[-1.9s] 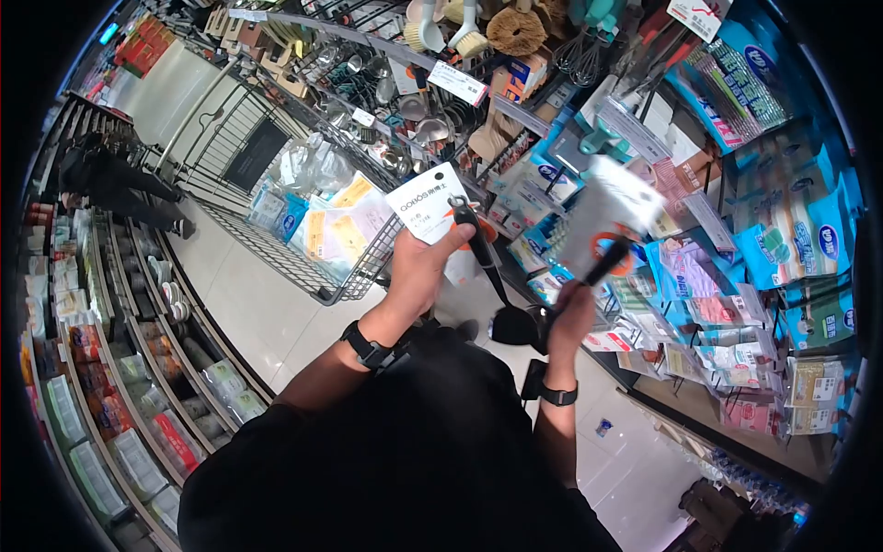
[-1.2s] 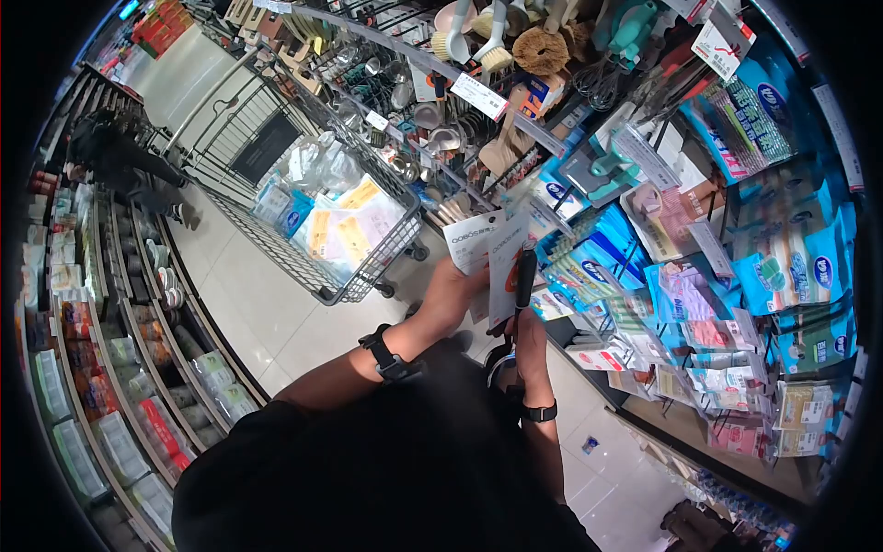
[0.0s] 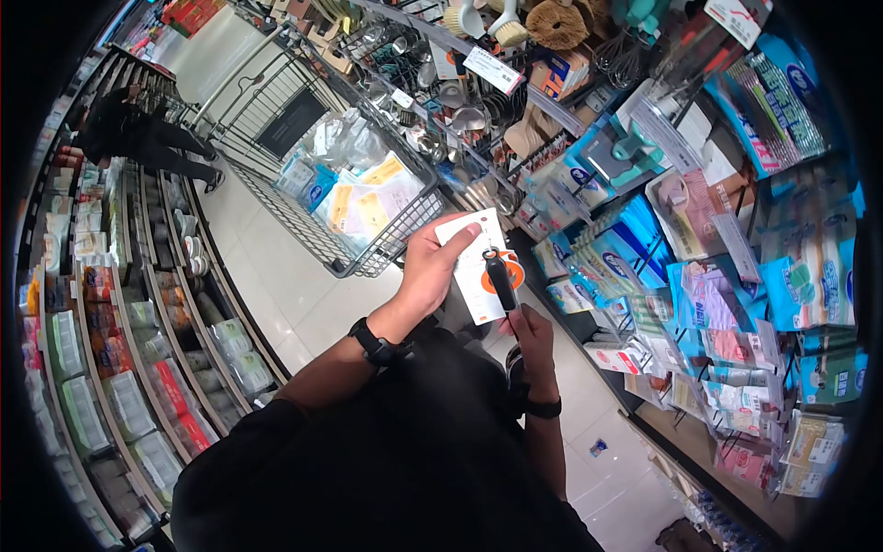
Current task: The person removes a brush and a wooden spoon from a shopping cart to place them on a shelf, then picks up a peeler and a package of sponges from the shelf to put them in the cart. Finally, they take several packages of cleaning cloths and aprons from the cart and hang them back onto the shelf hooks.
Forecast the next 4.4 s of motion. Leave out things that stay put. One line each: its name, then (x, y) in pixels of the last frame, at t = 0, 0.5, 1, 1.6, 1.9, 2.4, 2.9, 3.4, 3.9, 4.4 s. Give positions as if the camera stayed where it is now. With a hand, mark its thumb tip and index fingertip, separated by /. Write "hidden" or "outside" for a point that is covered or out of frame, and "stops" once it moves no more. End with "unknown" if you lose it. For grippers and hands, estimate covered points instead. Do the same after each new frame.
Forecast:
black-handled steel ladle on white card: (506, 297) (484, 222) (456, 121) (458, 93) (461, 95) (459, 87) (467, 102) (471, 96) (459, 98) (441, 131)
wire shopping cart: (320, 163) (320, 163) (320, 163) (320, 163) (320, 163) (320, 163) (320, 163) (335, 162) (340, 164) (344, 172)
left hand: (474, 227)/(482, 220) (444, 148)/(455, 148) (425, 71)/(434, 73) (439, 47)/(446, 45) (440, 52)/(445, 50) (438, 40)/(442, 42) (401, 97)/(398, 95) (384, 231)/(376, 222) stops
right hand: (512, 312)/(504, 324) (490, 253)/(497, 245) (465, 143)/(470, 141) (462, 119)/(475, 113) (464, 117)/(476, 115) (464, 108)/(474, 107) (459, 104)/(472, 104) (465, 102)/(475, 106) (453, 108)/(454, 110) (439, 140)/(445, 138)

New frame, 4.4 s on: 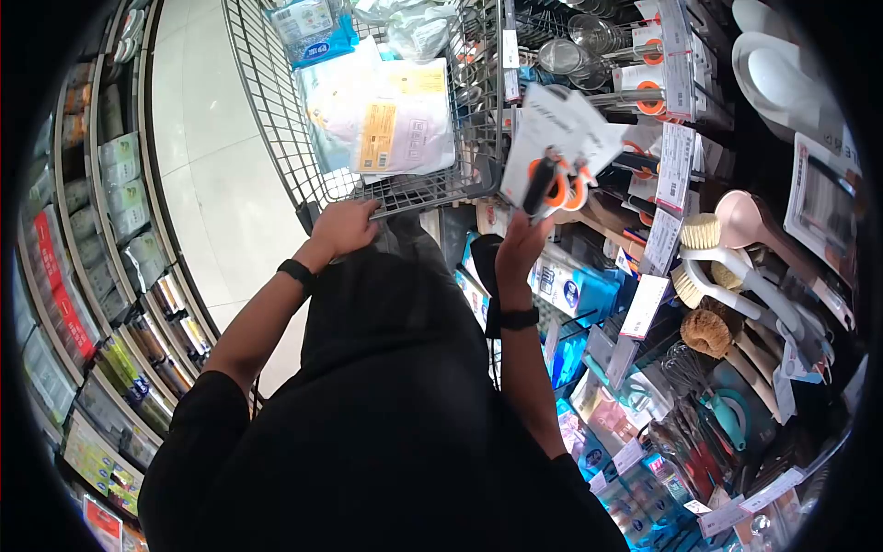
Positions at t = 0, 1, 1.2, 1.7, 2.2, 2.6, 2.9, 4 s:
black-handled steel ladle on white card: (534, 201) (582, 288) (583, 282) (591, 275) (589, 286) (592, 281) (585, 278) (592, 282)
wire shopping cart: (366, 76) (413, 60) stops
left hand: (374, 226)/(374, 210) (640, 246)/(645, 238) (636, 231)/(638, 224) (650, 237)/(651, 228) (651, 244)/(652, 229) (646, 231)/(648, 220) (641, 236)/(647, 222) (647, 239)/(656, 222)
right hand: (523, 214)/(529, 211) (558, 296)/(556, 288) (570, 283)/(570, 273) (565, 277)/(570, 264) (564, 284)/(561, 278) (565, 279)/(559, 277) (555, 275)/(561, 263) (569, 279)/(568, 267)

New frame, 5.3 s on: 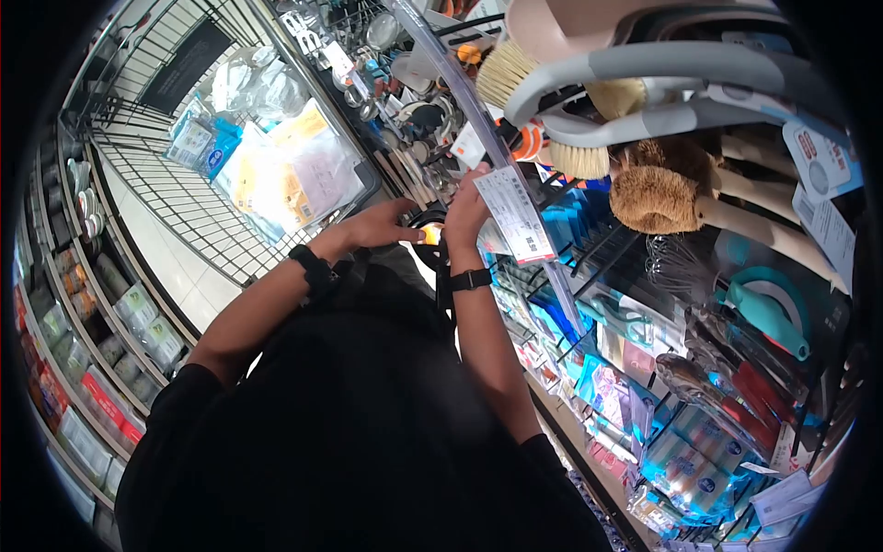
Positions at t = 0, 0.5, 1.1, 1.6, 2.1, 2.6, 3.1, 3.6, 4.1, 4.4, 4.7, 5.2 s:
black-handled steel ladle on white card: (476, 168) (456, 153) (461, 143) (466, 132) (468, 138) (468, 138) (468, 138) (468, 138) hidden hidden hidden hidden
wire shopping cart: (235, 138) (235, 138) (235, 138) (235, 138) (227, 145) (210, 153) (207, 184) (235, 209) (265, 236) (275, 242) (274, 246) (280, 239)
blue packs of scouring pads: (204, 145) (204, 145) (204, 145) (204, 145) (204, 145) (204, 145) (204, 145) (204, 145) (204, 145) (204, 145) (204, 145) (249, 231)
left hand: (422, 234)/(411, 204) (417, 225)/(409, 205) (406, 225)/(393, 212) (392, 223)/(391, 218) (324, 242)/(323, 237) (275, 308)/(277, 282) (280, 347)/(282, 310) (290, 299)/(289, 286) (245, 231)/(243, 215) (301, 288)/(296, 271) (317, 302)/(313, 281) (258, 257)/(263, 240)
right hand: (479, 172)/(467, 180) (481, 134)/(475, 143) (486, 124)/(493, 126) (484, 132)/(492, 130) (464, 192)/(474, 172) (346, 298)/(330, 275) (303, 343)/(281, 321) (349, 358)/(365, 350) (364, 380)/(385, 373) (370, 385)/(392, 378) stops

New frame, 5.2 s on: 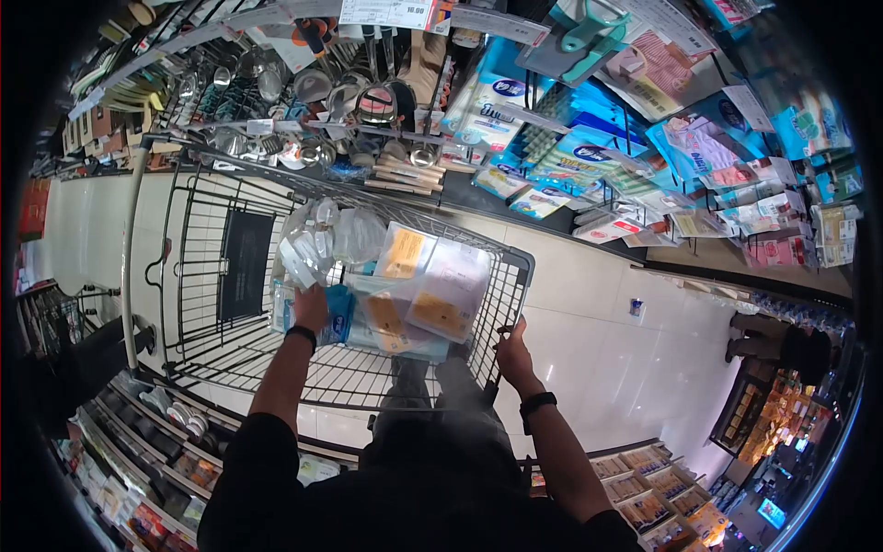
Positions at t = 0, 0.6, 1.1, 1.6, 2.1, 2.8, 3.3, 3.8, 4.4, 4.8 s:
wire shopping cart: (338, 290) (337, 282) (332, 262) (315, 264) (301, 260) stops
blue packs of scouring pads: (315, 312) (319, 318) (317, 304) (318, 306) (458, 261) (571, 329) (637, 321) (605, 232) (594, 238) (594, 236)
left hand: (325, 311)/(320, 295) (314, 330)/(307, 299) (306, 330)/(299, 311) (379, 398)/(367, 370) (570, 382)/(511, 373) (645, 397)/(635, 349) (698, 373)/(687, 327) (723, 377)/(726, 371) (711, 373)/(718, 364) (703, 367)/(706, 354)
right hand: (503, 342)/(514, 321) (500, 339)/(514, 315) (487, 324)/(491, 307) (494, 330)/(497, 319) (600, 413)/(614, 355) (664, 369)/(649, 328) (701, 354)/(697, 314) (694, 296)/(716, 255) (664, 298)/(691, 263) (659, 290)/(683, 256)

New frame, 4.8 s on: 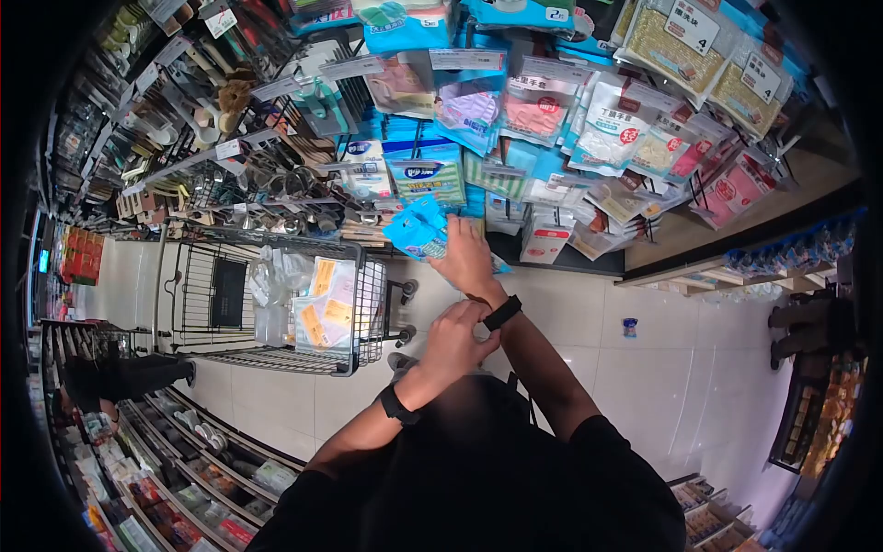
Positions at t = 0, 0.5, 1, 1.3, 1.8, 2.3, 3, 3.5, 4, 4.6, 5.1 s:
blue packs of scouring pads: (426, 237) (428, 253) (422, 252) (414, 281) (401, 306) (411, 300) (410, 246) (371, 117) (372, 41) (341, 33) (343, 25)
left hand: (494, 331)/(487, 312) (486, 331)/(472, 316) (485, 333)/(473, 320) (494, 313)/(487, 302) (483, 334)/(478, 322) (486, 318)/(488, 317) (378, 254)/(375, 233) (190, 103)/(222, 75) (160, 7)/outside outside outside
right hand: (433, 257)/(452, 217) (435, 273)/(439, 234) (431, 273)/(439, 237) (425, 288)/(421, 265) (411, 310)/(406, 293) (412, 298)/(409, 286) (412, 263)/(422, 218) (332, 134)/(338, 103) (280, 34)/(300, 17) (264, 16)/(275, 5) (260, 10)/outside

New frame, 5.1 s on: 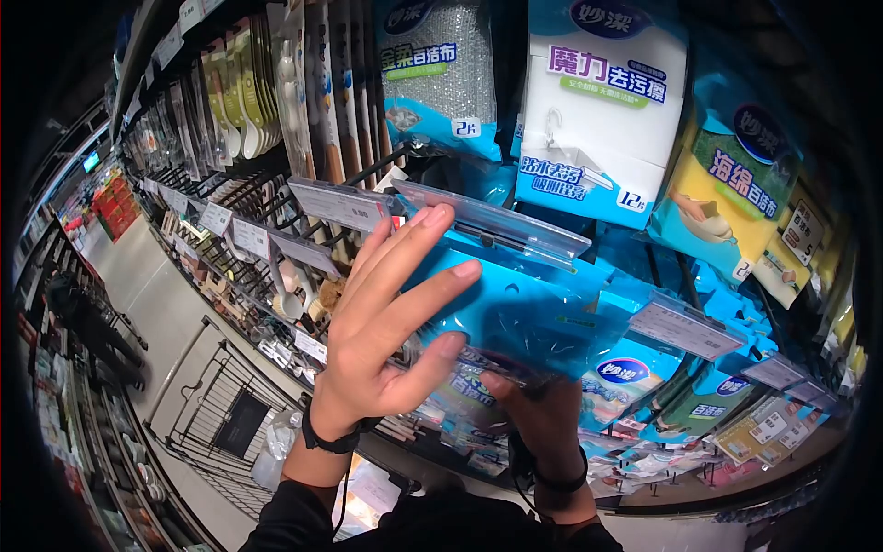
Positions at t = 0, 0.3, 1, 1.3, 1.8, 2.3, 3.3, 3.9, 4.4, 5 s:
wire shopping cart: (259, 435) (259, 435) (259, 435) (259, 435) (259, 435) (259, 435) (279, 465) (282, 471) (285, 469) (316, 481)
blue packs of scouring pads: (508, 328) (507, 330) (526, 329) (523, 333) (530, 305) (524, 332) (518, 295) (518, 295) (518, 295) hidden
clear price tag holder: (493, 221) (492, 221) (492, 218) (495, 217) (493, 220) (479, 270) hidden hidden hidden hidden
left hand: (450, 333)/(467, 264) (467, 327)/(479, 265) (498, 310)/(469, 246) (495, 326)/(471, 241) (480, 294)/(473, 253) (485, 329)/(487, 293) (375, 527)/(365, 515) (357, 490)/(333, 470) (345, 504)/(326, 480) (338, 508)/(333, 503)
right hand: (485, 380)/(499, 339) (486, 381)/(506, 336) (485, 353)/(543, 298) (482, 360)/(540, 308) (484, 323)/(557, 262) (488, 404)/(540, 362) (390, 503)/(378, 496) (398, 524)/(385, 508) (398, 524)/(384, 508) (408, 534)/(405, 518)

